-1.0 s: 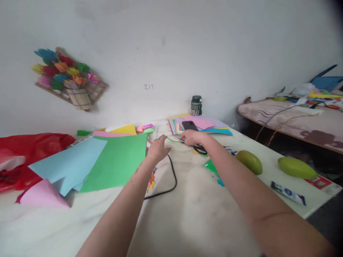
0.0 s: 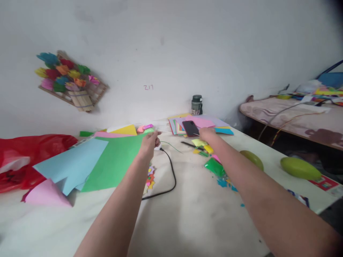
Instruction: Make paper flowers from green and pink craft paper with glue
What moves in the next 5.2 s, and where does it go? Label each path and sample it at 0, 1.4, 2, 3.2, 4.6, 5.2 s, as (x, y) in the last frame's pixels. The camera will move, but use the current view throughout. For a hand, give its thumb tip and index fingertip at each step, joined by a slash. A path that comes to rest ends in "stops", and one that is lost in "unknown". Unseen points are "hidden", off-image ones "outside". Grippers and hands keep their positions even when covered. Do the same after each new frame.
green paper sheet: (114, 161) (123, 159) (119, 161) (117, 161) (125, 146) (111, 141)
black-handled scissors: (197, 133) (215, 143) stops
white hot glue gun: (158, 148) (149, 144) (151, 139) (173, 148) stops
pile of colorful paper flower cutouts: (151, 178) (151, 178) (151, 178) (144, 182) (144, 177) (143, 178)
left hand: (158, 130)/(161, 133) (115, 159)/(102, 160) (130, 147)/(120, 150) (146, 186)/(140, 166) (106, 150)/(109, 159) (104, 139)/(104, 139)
right hand: (201, 137)/(200, 133) (153, 146)/(153, 144) (157, 144)/(159, 141) (154, 170)/(153, 157) (148, 135)/(148, 134) (144, 179)/(138, 156)

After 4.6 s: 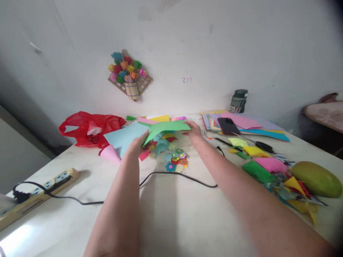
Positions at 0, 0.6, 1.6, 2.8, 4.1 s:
green paper sheet: (166, 129) (159, 122) (161, 117) (167, 114) (156, 117)
pile of colorful paper flower cutouts: (176, 161) (176, 161) (155, 160) (155, 155) (152, 157)
left hand: (149, 131)/(149, 139) (149, 121)/(150, 121) (147, 115)/(147, 115) (150, 114)/(150, 114) (141, 117)/(141, 116)
right hand: (185, 124)/(184, 123) (178, 161)/(174, 141) (159, 165)/(154, 155) (158, 143)/(165, 134) (145, 141)/(153, 135)

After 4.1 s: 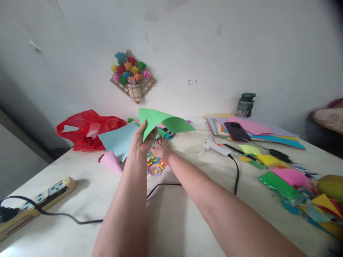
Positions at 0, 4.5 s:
white hot glue gun: (214, 147) (224, 149)
pile of colorful paper flower cutouts: (156, 163) (155, 188)
right hand: (149, 146)/(157, 139) (230, 150)/(221, 142)

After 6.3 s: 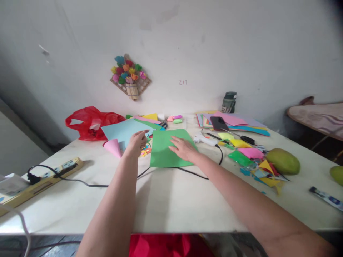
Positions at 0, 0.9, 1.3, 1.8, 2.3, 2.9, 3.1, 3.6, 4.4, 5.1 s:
green paper sheet: (170, 148) (172, 149) (169, 148) (174, 147) (178, 146) (172, 148) (171, 146) (169, 143) (167, 138) (168, 135)
thin green paper strip: hidden (221, 198) (217, 211) (223, 223) (226, 168) hidden hidden hidden hidden hidden
left hand: (147, 130)/(149, 131) (154, 147)/(154, 142) (150, 145)/(152, 142) (157, 144)/(159, 140) unknown
right hand: (169, 148)/(169, 141) (172, 142)/(172, 148) (168, 154)/(168, 144) (151, 143)/(154, 134) (152, 156)/(149, 141) (176, 147)/(175, 139) (176, 162)/(173, 149) (174, 154)/(171, 145) (180, 155)/(179, 155) (182, 146)/(181, 148)

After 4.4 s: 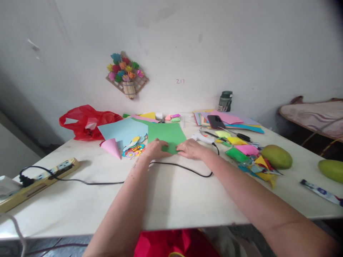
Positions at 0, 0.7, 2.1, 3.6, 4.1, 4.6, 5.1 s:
left hand: (170, 154)/(168, 147) (169, 150)/(169, 144) (161, 155)/(162, 152) (163, 151)/(162, 151) (159, 151)/(156, 152) (157, 153)/(156, 152) (157, 151)/(158, 150)
right hand: (179, 153)/(178, 153) (181, 145)/(180, 146) (177, 151)/(176, 151) (169, 150)/(170, 151) (170, 150)/(170, 150) (166, 150)/(165, 151) (167, 148)/(166, 149)

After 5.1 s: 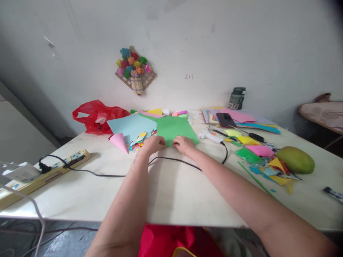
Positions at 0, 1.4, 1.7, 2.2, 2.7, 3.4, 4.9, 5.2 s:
left hand: (163, 147)/(164, 146) (159, 147)/(157, 147) (159, 148)/(157, 147) (158, 146)/(155, 147) (157, 147)/(155, 145) (163, 143)/(159, 133) (157, 141)/(152, 131) (166, 142)/(162, 133)

